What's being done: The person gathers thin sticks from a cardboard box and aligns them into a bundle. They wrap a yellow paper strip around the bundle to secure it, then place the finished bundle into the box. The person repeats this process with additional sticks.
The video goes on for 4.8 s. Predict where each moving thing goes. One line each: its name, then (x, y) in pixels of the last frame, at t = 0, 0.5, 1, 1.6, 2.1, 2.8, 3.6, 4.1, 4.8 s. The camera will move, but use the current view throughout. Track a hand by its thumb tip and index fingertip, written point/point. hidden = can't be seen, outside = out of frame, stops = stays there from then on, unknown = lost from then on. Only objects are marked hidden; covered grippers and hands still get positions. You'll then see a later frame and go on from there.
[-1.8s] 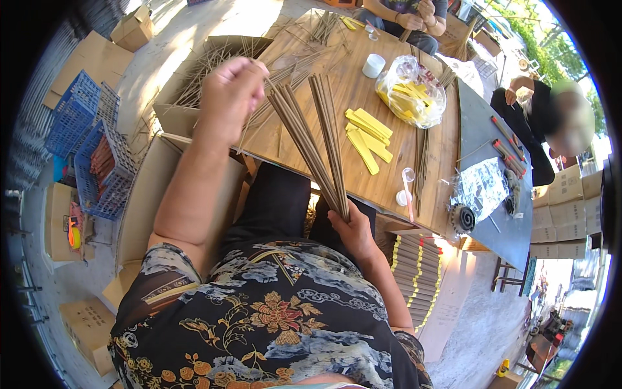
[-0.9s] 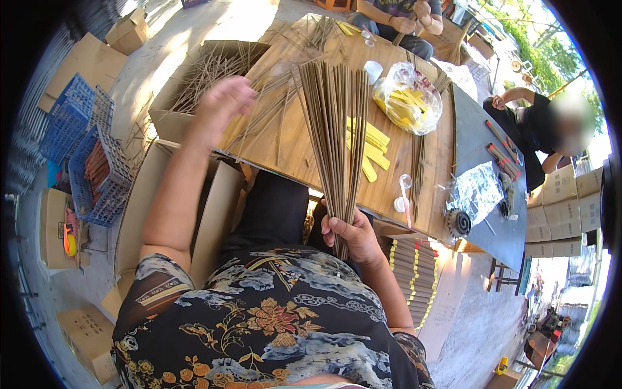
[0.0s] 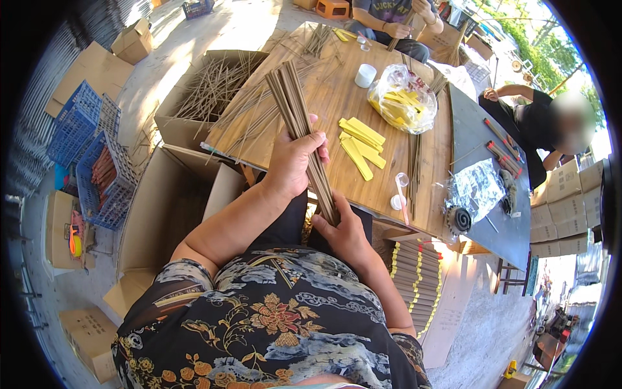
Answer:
bundle of thin brown sticks: (309, 151) (319, 166) (311, 168) (272, 137) (297, 154) (301, 159) (310, 156) (307, 161) (315, 159)
single thin brown stick: hidden hidden hidden hidden hidden hidden (297, 161) (274, 126) hidden
left hand: (323, 133)/(316, 119) (316, 147)/(334, 129) (311, 112)/(318, 112) (255, 76)/(261, 77) (291, 107)/(310, 105) (291, 128)/(311, 110) (289, 112)/(287, 114) (255, 82)/(254, 91) (253, 94)/(259, 93)
right hand: (316, 218)/(329, 193) (331, 219)/(316, 215) (324, 212)/(310, 211) (332, 196)/(328, 191) (319, 194)/(300, 196) (307, 224)/(300, 209) (311, 219)/(310, 210) (310, 223)/(309, 212) (316, 217)/(308, 209)

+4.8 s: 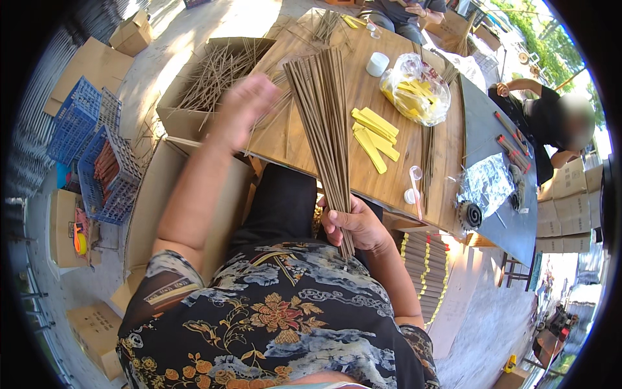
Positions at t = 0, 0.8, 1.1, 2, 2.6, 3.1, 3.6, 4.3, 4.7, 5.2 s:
bundle of thin brown sticks: (330, 154) (333, 159) (333, 159) (327, 150) (338, 155) (322, 152) (324, 153) (325, 152) (321, 147) (315, 149)
single thin brown stick: hidden hidden hidden (317, 151) (174, 22) hidden hidden hidden hidden hidden
single thin brown stick: hidden hidden hidden hidden hidden hidden hidden hidden (315, 148) (283, 107)
left hand: (262, 84)/(268, 83) (324, 129)/(324, 126) (322, 120)/(317, 116) (312, 110)/(311, 117) (124, 34)/(129, 37) (318, 104)/(325, 97) (327, 105)/(337, 97) (304, 86)/(319, 85) (315, 112)/(310, 119) (256, 66)/(257, 73)
right hand: (332, 214)/(323, 205) (326, 224)/(326, 216) (328, 217)/(331, 217) (328, 215)/(333, 211) (337, 216)/(335, 213) (325, 216)/(324, 212) (335, 217)/(325, 215) (326, 217)/(331, 215) (328, 209)/(333, 208) (328, 212)/(332, 210)

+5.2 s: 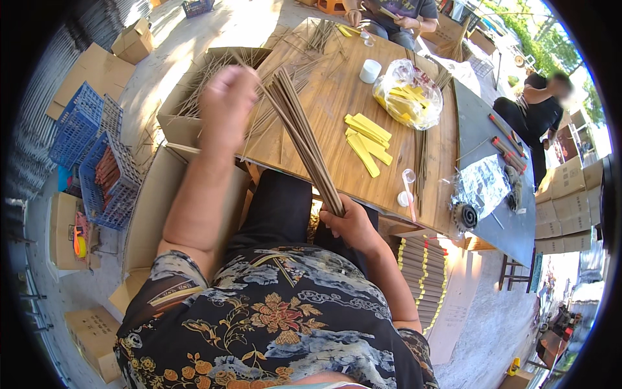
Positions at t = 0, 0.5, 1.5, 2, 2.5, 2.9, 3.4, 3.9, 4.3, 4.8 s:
bundle of thin brown sticks: (309, 154) (326, 155) (314, 160) (316, 162) (316, 160) (317, 161) (317, 162) (319, 162) stops
left hand: (251, 74)/(253, 80) (187, 59)/(177, 59) (306, 96)/(319, 105) (303, 99)/(322, 93) (305, 106)/(321, 91) (303, 108)/(325, 91) (312, 113)/(318, 97) (297, 113)/(327, 99) (305, 116)/(321, 103) (308, 132)/(313, 121)
right hand: (322, 215)/(326, 213) (324, 217)/(326, 214) (320, 226)/(319, 225) (326, 220)/(317, 220) (333, 217)/(315, 218) (333, 215)/(315, 219) (327, 218)/(313, 216) (337, 210)/(314, 215) (330, 218)/(316, 213) (336, 212)/(318, 209)

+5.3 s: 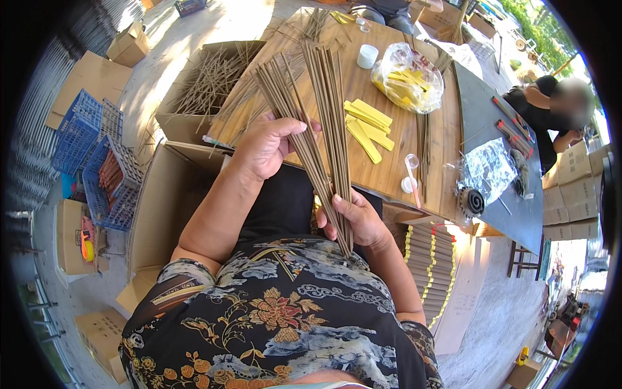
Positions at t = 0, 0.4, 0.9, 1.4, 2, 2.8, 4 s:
bundle of thin brown sticks: (323, 150) (324, 151) (316, 161) (297, 189) (286, 201) (303, 176) (344, 151)
left hand: (301, 125)/(308, 117) (306, 128)/(312, 117) (298, 142)/(310, 117) (290, 164)/(311, 147) (245, 154)/(227, 124) (285, 127)/(287, 125) (228, 62)/(239, 67)
right hand: (337, 196)/(322, 195) (335, 199)/(322, 195) (331, 205)/(315, 201) (315, 234)/(298, 231) (301, 256)/(300, 255) (311, 223)/(306, 224) (335, 203)/(325, 183)

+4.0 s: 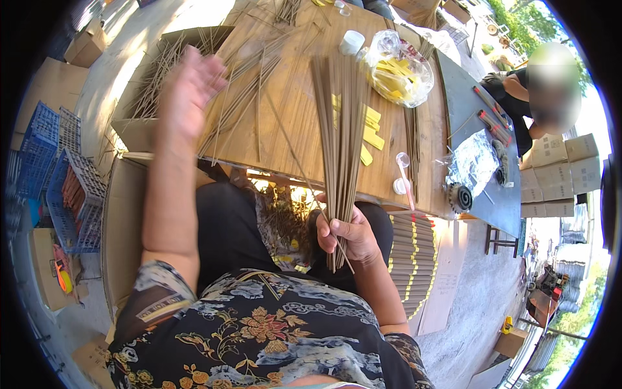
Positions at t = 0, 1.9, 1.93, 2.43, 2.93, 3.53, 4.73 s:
bundle of thin brown sticks: (340, 160) (298, 128) (297, 129) (288, 137) (283, 150) (280, 148) (242, 117)
left hand: (192, 54)/(205, 58) (309, 69)/(308, 82) (302, 75)/(301, 87) (291, 85)/(290, 97) (276, 76)/(276, 92) (267, 76)/(265, 92) (222, 58)/(221, 86)
right hand: (336, 224)/(319, 198) (296, 171)/(299, 174) (294, 178)/(297, 182) (289, 178)/(296, 181) (289, 179)/(291, 192) (284, 188)/(293, 194) (270, 183)/(281, 190)

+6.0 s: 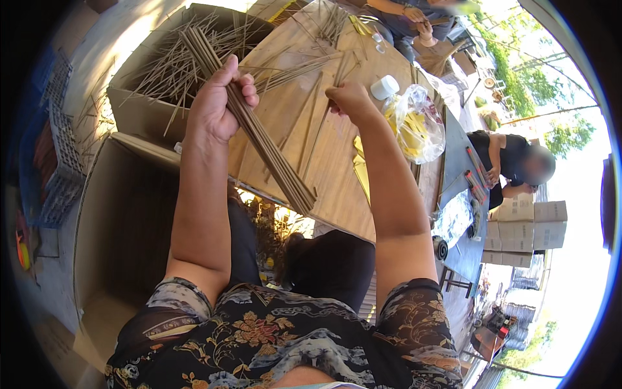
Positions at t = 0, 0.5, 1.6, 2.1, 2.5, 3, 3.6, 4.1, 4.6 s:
bundle of thin brown sticks: (249, 121) (270, 133) (261, 128) (264, 128) (235, 103) (229, 97) (225, 100) (229, 114) (347, 111)
left hand: (231, 56)/(232, 78) (268, 77)/(277, 81) (261, 71)/(263, 81) (263, 74)/(265, 83) (190, 61)/(192, 71) (168, 60)/(169, 72) (171, 60)/(171, 72) (195, 49)/(195, 65) (386, 138)/(375, 140)
right hand: (324, 93)/(327, 103) (273, 95)/(283, 96) (312, 111)/(321, 121) (292, 122)/(297, 128) (316, 189)/(324, 196) (274, 164)/(273, 154) (288, 175)/(287, 171) (309, 56)/(308, 55) (310, 169)/(327, 133)

